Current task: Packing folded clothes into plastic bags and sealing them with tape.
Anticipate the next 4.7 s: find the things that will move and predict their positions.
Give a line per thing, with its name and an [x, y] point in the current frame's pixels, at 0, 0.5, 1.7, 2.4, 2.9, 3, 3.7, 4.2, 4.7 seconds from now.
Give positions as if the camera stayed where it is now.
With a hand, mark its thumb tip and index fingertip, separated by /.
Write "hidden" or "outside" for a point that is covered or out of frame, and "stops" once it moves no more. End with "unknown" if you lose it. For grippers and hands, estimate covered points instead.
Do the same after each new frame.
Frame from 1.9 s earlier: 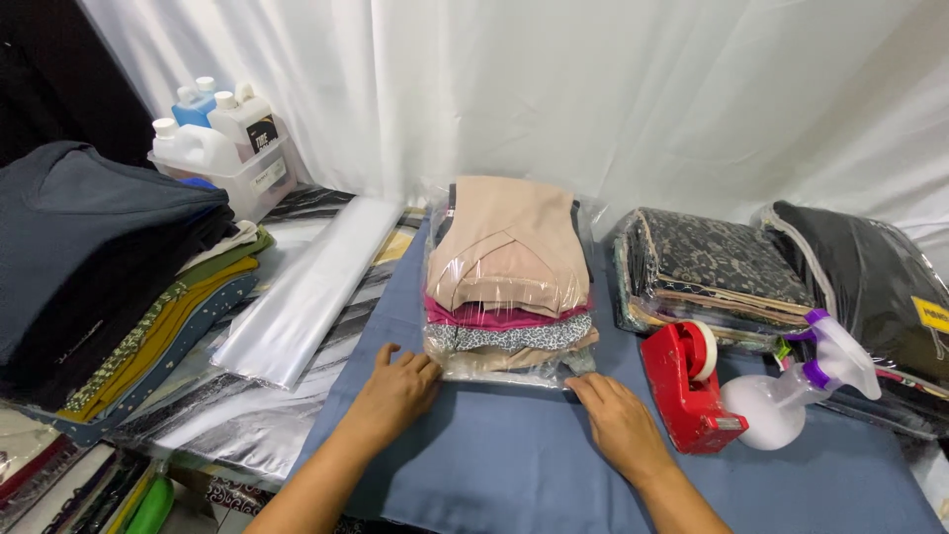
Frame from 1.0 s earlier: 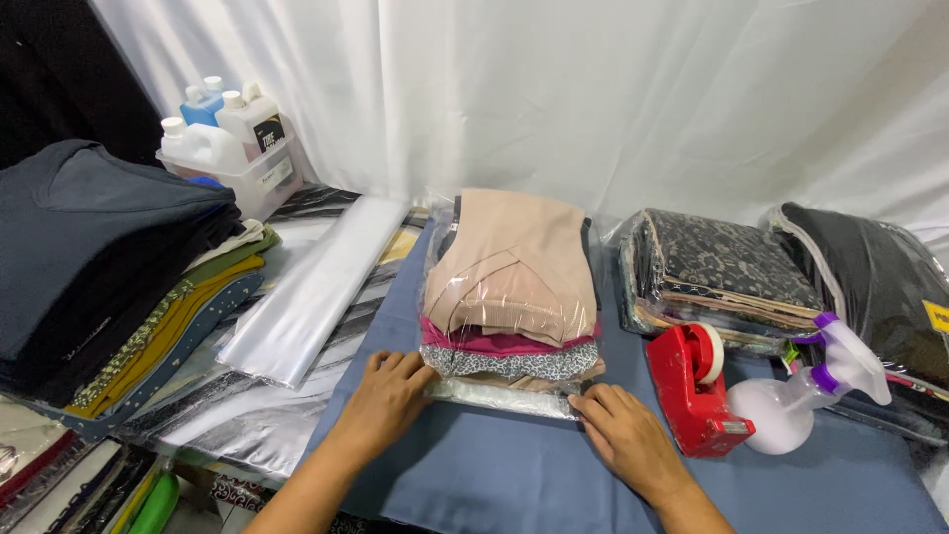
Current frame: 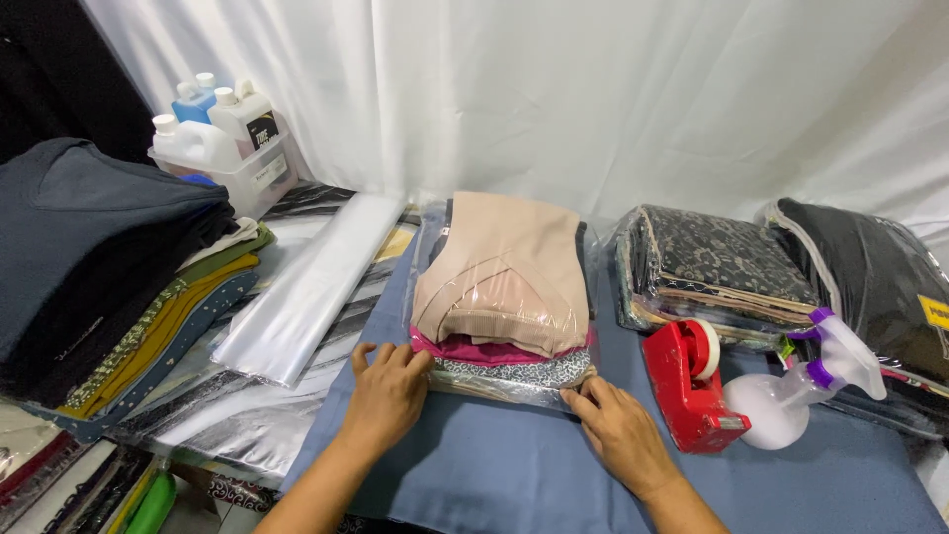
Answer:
clear plastic ruler: [504, 390] [507, 388] [511, 381] [519, 392] [517, 394] [517, 394] [521, 399] [524, 404] [528, 404]
left hand: [422, 376]/[427, 361] [471, 397]/[478, 370] [477, 381]/[479, 367] [488, 394]/[492, 372] [497, 404]/[486, 378] [491, 397]/[484, 378] stops
right hand: [580, 419]/[566, 393] [579, 417]/[567, 388] [585, 399]/[579, 385] [580, 421]/[581, 392] [576, 423]/[581, 393] [578, 424]/[583, 394] [589, 433]/[596, 403] [589, 441]/[599, 410] [607, 438]/[612, 409]

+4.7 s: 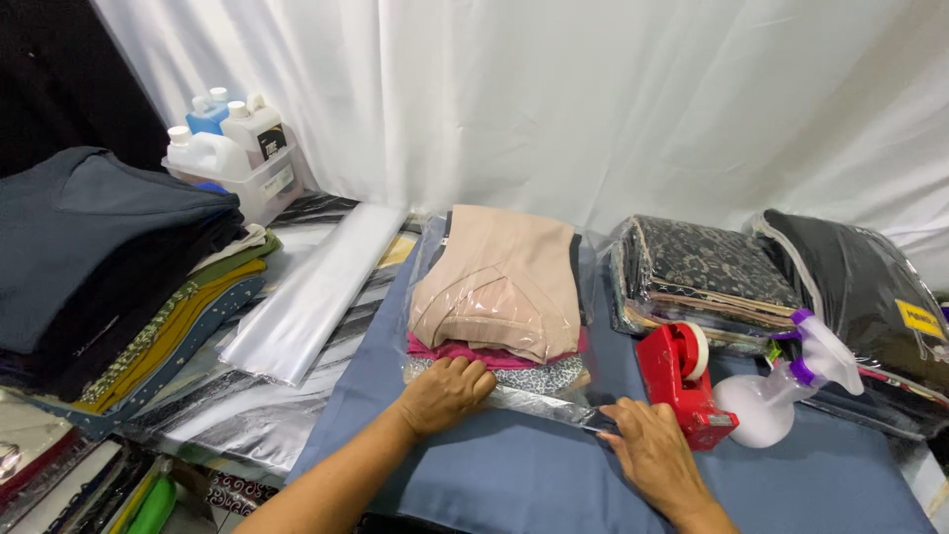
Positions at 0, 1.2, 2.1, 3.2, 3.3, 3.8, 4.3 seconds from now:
clear plastic ruler: [525, 403] [511, 404] [511, 404] [515, 413] stops
left hand: [484, 395]/[480, 381] [410, 377]/[395, 357] [397, 376]/[390, 375] [457, 417]/[448, 395] [453, 415]/[448, 397] [442, 409]/[441, 398] [444, 421]/[438, 376]
right hand: [601, 436]/[605, 407] [574, 440]/[577, 413] [575, 433]/[582, 417] [577, 427]/[587, 415] [568, 431]/[579, 413] [567, 448]/[589, 421] [572, 449]/[595, 418]

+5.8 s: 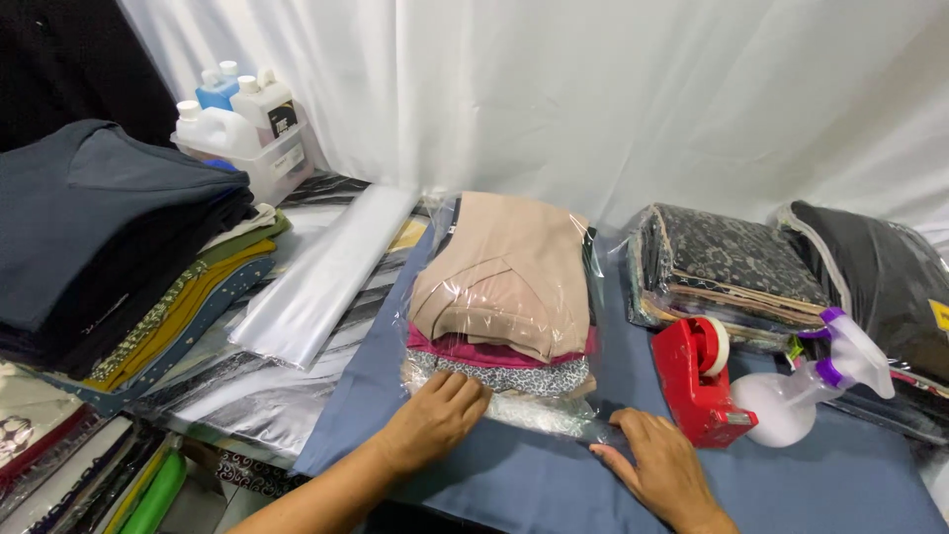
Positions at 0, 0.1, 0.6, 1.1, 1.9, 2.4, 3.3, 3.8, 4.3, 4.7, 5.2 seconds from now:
clear plastic ruler: [537, 417] [538, 417] [539, 413] [539, 416] [545, 403] [546, 407] [542, 403] [545, 401] [552, 404] [560, 407] [574, 416]
left hand: [472, 417]/[482, 389] [469, 415]/[480, 388] [466, 417]/[480, 392] [435, 412]/[455, 390] [473, 387]/[478, 375] [471, 386]/[477, 364] [458, 408]/[466, 384] [466, 391]/[479, 364] [475, 383]/[451, 362] [466, 375]/[441, 363] [466, 376]/[440, 364]
right hand: [596, 448]/[618, 421] [596, 449]/[616, 421] [601, 448]/[603, 410] [612, 452]/[611, 419] [615, 426]/[620, 415] [599, 439]/[606, 406] [601, 438]/[607, 405] [614, 430]/[606, 409] [589, 426]/[596, 421] [592, 430]/[605, 426] [610, 442]/[618, 431]

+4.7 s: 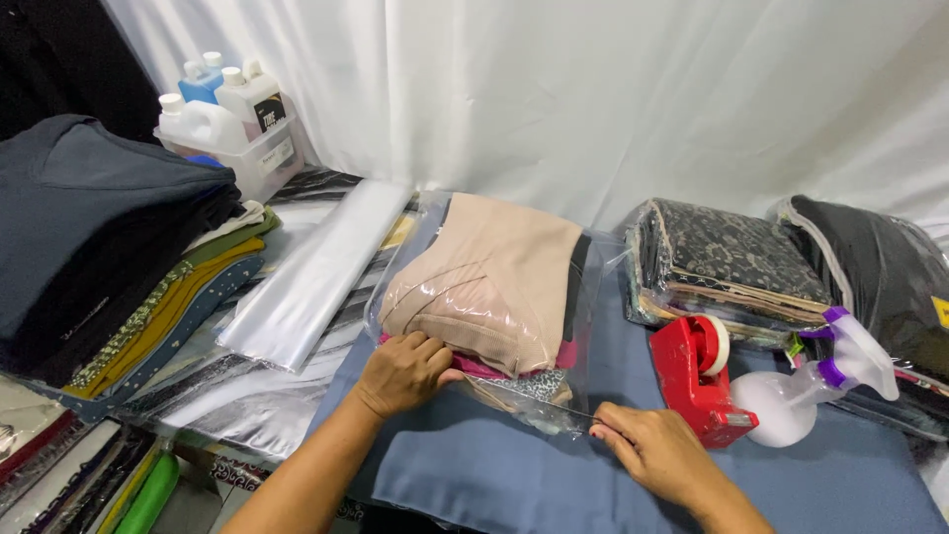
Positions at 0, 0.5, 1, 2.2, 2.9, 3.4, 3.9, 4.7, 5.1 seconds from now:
clear plastic ruler: [560, 408] [576, 417] [584, 427] [581, 433] [592, 435] [595, 433] [594, 439] [594, 430] [653, 439]
left hand: [464, 377]/[439, 364] [465, 378]/[438, 366] [465, 380]/[439, 367] [468, 384]/[444, 369] [469, 382]/[443, 370] [464, 380]/[437, 368] [451, 410]/[437, 372] [453, 404]/[447, 401] [401, 374]/[404, 370]
right hand: [594, 432]/[607, 428] [612, 444]/[620, 433] [623, 454]/[631, 443] [599, 456]/[626, 449] [593, 438]/[602, 430] [575, 440]/[597, 435] [589, 461]/[606, 426] [600, 451]/[616, 428] [662, 461]/[680, 431]

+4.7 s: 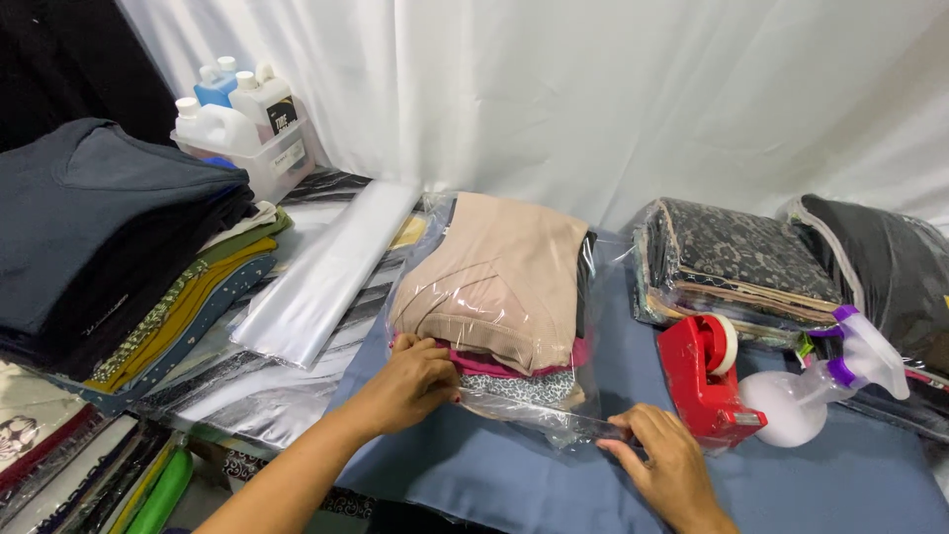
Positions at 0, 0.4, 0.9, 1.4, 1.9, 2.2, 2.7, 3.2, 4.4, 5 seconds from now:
clear plastic bag of folded clothes with beige top: [495, 309] [479, 308] [487, 305] [482, 304] [485, 300] [483, 301] [482, 298] stops
clear plastic ruler: [596, 424] [655, 434] [699, 447] [684, 454] stops
left hand: [457, 399]/[451, 395] [406, 369]/[408, 365] [463, 401]/[457, 396] [455, 399]/[448, 392] [444, 396]/[439, 386] [434, 378]/[436, 379] [437, 370]/[439, 362] [438, 395]/[431, 386] [478, 398]/[478, 385] [485, 366]/[483, 365]
right hand: [603, 445]/[618, 422] [664, 456]/[682, 426] [671, 450]/[684, 403] [542, 455]/[551, 411] [558, 414]/[555, 404] [558, 404]/[558, 389] [541, 417]/[541, 388] [550, 404]/[545, 390] [559, 408]/[554, 389] [557, 364]/[573, 363]

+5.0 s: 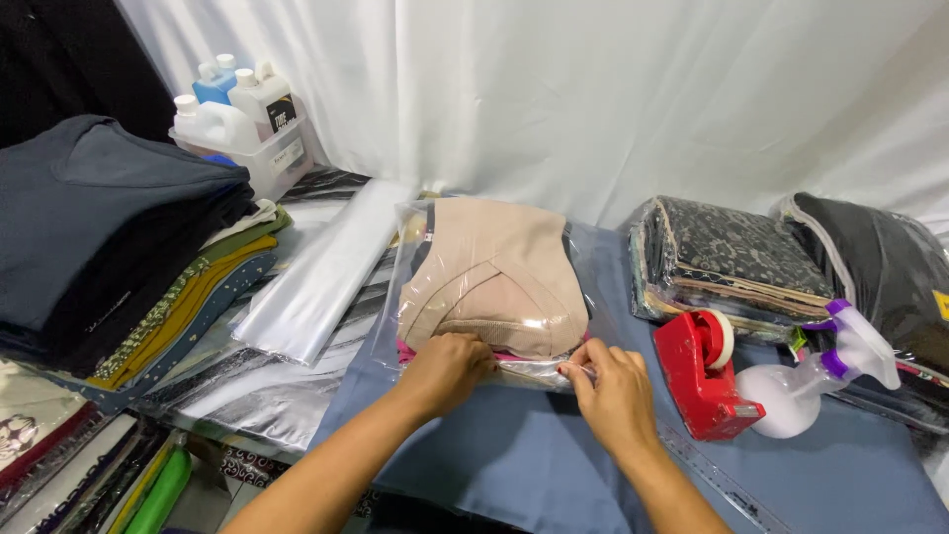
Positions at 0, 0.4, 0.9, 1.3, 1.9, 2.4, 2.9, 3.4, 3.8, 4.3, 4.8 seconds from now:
right hand: [562, 364]/[577, 363] [572, 366]/[581, 367] [588, 365]/[588, 356] [582, 370]/[590, 366] [588, 374]/[590, 371] [586, 370]/[594, 366] [588, 371]/[594, 370] [589, 367]/[596, 368] [597, 369]/[603, 366] [736, 386]/[739, 394] [734, 388]/[727, 400]

